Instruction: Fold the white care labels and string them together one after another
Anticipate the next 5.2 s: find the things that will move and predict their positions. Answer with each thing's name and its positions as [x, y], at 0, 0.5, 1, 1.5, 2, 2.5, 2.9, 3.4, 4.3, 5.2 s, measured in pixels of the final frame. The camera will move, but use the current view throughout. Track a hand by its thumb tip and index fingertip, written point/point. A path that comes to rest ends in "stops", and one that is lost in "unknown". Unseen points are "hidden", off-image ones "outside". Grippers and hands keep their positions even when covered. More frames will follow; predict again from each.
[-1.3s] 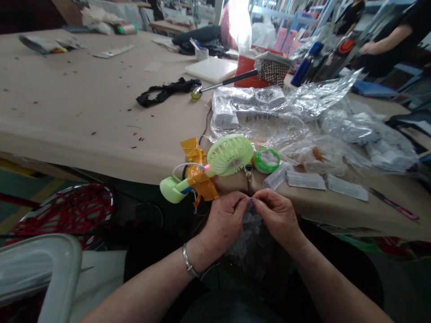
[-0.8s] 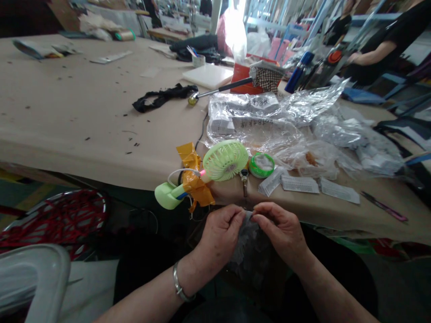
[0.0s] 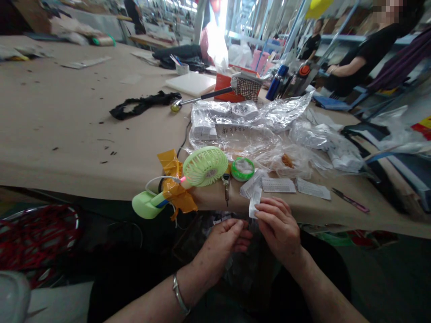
white care label bundle: [255, 201] [243, 238] [242, 241] [241, 240] [237, 243] [238, 246] [240, 248] [235, 244] [239, 254] [237, 277]
white care label: hidden [278, 184] [277, 198] [243, 252] hidden hidden hidden hidden hidden hidden
white care label: hidden hidden hidden hidden [314, 189] [313, 190] [316, 207] [231, 261] hidden hidden
left hand: [246, 223]/[251, 229] [248, 223]/[251, 226] [247, 226]/[251, 228] [248, 229]/[248, 230] [246, 227]/[247, 228] [244, 229]/[246, 231] [246, 232]/[250, 234] [243, 233]/[241, 237] [246, 236]/[252, 241] [257, 263]/[254, 276]
right hand: [259, 219]/[253, 218] [269, 206]/[273, 187] [282, 207]/[276, 203] [249, 252]/[241, 254] [257, 243]/[251, 231] [305, 211]/[304, 200] [314, 215]/[312, 211] [241, 260]/[232, 261] [250, 236]/[250, 230] [247, 265]/[241, 257]

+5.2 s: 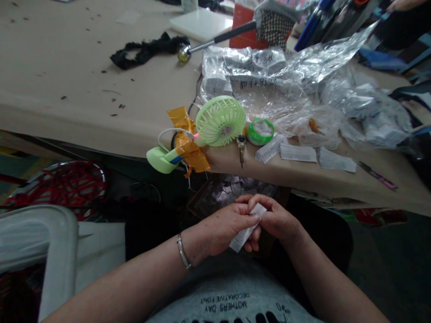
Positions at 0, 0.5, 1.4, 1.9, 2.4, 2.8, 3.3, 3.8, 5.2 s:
white care label bundle: [247, 228] [242, 217] [238, 188] [241, 175] [240, 173] [240, 171] [228, 184] hidden hidden
white care label bundle: hidden hidden hidden hidden hidden hidden hidden [272, 156] [263, 191]
white care label: hidden hidden hidden hidden hidden hidden hidden [300, 149] [262, 201]
left hand: [268, 218]/[263, 229] [258, 207]/[257, 215] [242, 191]/[246, 198] [238, 174]/[242, 181] [238, 170]/[242, 178] [237, 168]/[241, 176] [233, 186]/[237, 180] [256, 187]/[258, 193] [274, 185]/[274, 187]
right hand: [258, 220]/[252, 213] [254, 207]/[248, 193] [243, 185]/[242, 190] [245, 174]/[244, 178] [245, 171]/[243, 175] [245, 168]/[244, 173] [266, 170]/[265, 157] [276, 172]/[270, 170] [267, 206]/[259, 206]

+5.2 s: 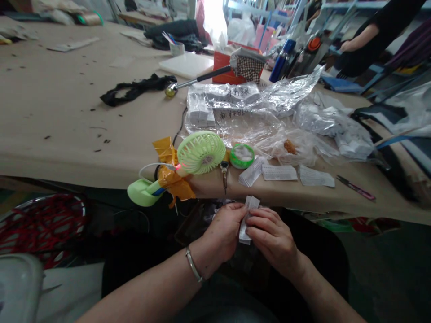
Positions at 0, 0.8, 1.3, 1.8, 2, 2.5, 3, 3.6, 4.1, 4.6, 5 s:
white care label bundle: [249, 217] [245, 224] [247, 224] [250, 223] [242, 223] [235, 227] [234, 236] [236, 256] [238, 268] [233, 257] [230, 254]
white care label: [317, 177] [317, 177] [314, 180] [249, 227] [239, 237] [231, 249] hidden hidden hidden hidden hidden
left hand: [259, 210]/[259, 212] [252, 211]/[251, 214] [261, 163]/[259, 161] [265, 176]/[269, 174] [249, 219]/[249, 222] [243, 221]/[240, 227] [242, 221]/[244, 226] [251, 240]/[252, 247] [255, 253]/[255, 263] [249, 243]/[250, 251] [243, 238]/[246, 249]
right hand: [254, 233]/[245, 234] [299, 197]/[308, 180] [316, 196]/[309, 189] [253, 245]/[242, 242] [244, 249]/[235, 250] [240, 251]/[232, 254] [248, 242]/[244, 231] [244, 233]/[242, 229] [249, 258]/[239, 244] [244, 243]/[237, 226] [242, 233]/[239, 222]

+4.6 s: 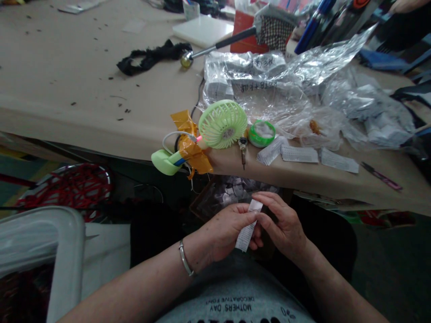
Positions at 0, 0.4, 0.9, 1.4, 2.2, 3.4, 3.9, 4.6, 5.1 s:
white care label bundle: [249, 225] [245, 222] [243, 195] [243, 178] [242, 174] hidden hidden hidden hidden
white care label bundle: hidden hidden hidden hidden hidden [273, 156] [258, 196] [260, 200] [257, 200]
white care label: hidden hidden hidden hidden hidden hidden [302, 150] [301, 162] [258, 210]
left hand: [266, 214]/[265, 221] [260, 209]/[261, 220] [249, 199]/[252, 208] [240, 175]/[244, 182] [240, 171]/[244, 178] [252, 188]/[255, 194] [265, 182]/[268, 185] [266, 187]/[271, 190] [270, 187]/[270, 191]
right hand: [259, 214]/[253, 199] [258, 206]/[255, 196] [248, 191]/[248, 196] [246, 176]/[245, 179] [247, 172]/[245, 176] [275, 173]/[271, 171] [284, 181]/[287, 163] [299, 178]/[294, 174] [263, 214]/[255, 214]

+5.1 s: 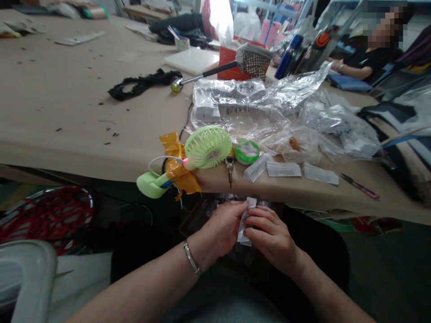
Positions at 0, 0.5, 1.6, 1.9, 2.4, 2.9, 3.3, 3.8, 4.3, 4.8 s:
white care label bundle: [246, 220] [250, 220] [242, 224] [241, 235] [249, 230] [239, 229] [239, 229] [245, 241] [245, 253] [244, 253]
white care label: hidden [326, 171] [327, 172] [326, 182] [302, 204] [237, 242] [237, 242] hidden hidden hidden
left hand: [257, 206]/[257, 210] [262, 210]/[261, 212] [252, 215]/[247, 217] [252, 220]/[249, 221] [256, 215]/[260, 218] [250, 217]/[249, 216] [249, 216]/[250, 215] [258, 225]/[263, 236] [263, 242]/[262, 252] [262, 240]/[259, 251]
right hand: [252, 234]/[244, 235] [254, 234]/[246, 235] [318, 191]/[321, 177] [317, 193]/[314, 185] [302, 212]/[302, 207] [247, 235]/[238, 237] [248, 238]/[238, 237] [251, 220]/[253, 222] [261, 253]/[242, 230] [255, 243]/[244, 220]

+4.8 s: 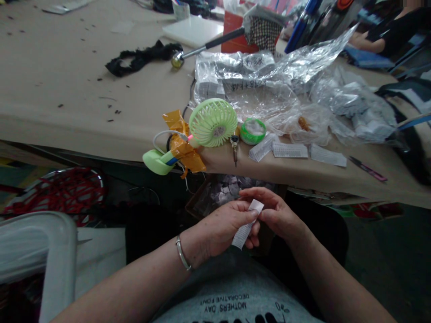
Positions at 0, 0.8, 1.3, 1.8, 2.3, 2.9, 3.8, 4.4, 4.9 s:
white care label bundle: [247, 224] [235, 205] [236, 177] [236, 173] [235, 170] [231, 179] hidden hidden hidden
white care label: hidden hidden hidden hidden hidden [259, 147] [265, 147] [246, 191] [237, 203]
left hand: [265, 213]/[262, 223] [249, 196]/[247, 211] [235, 178]/[240, 184] [232, 171]/[235, 182] [232, 169]/[233, 181] [230, 183]/[237, 186] [255, 188]/[258, 195] [256, 178]/[259, 183] [245, 189]/[247, 194]
right hand: [259, 216]/[248, 196] [244, 192]/[245, 195] [239, 176]/[238, 179] [239, 171]/[238, 173] [239, 169]/[238, 172] [258, 175]/[253, 170] [266, 162]/[260, 162] [260, 176]/[254, 157] [271, 142]/[274, 124]

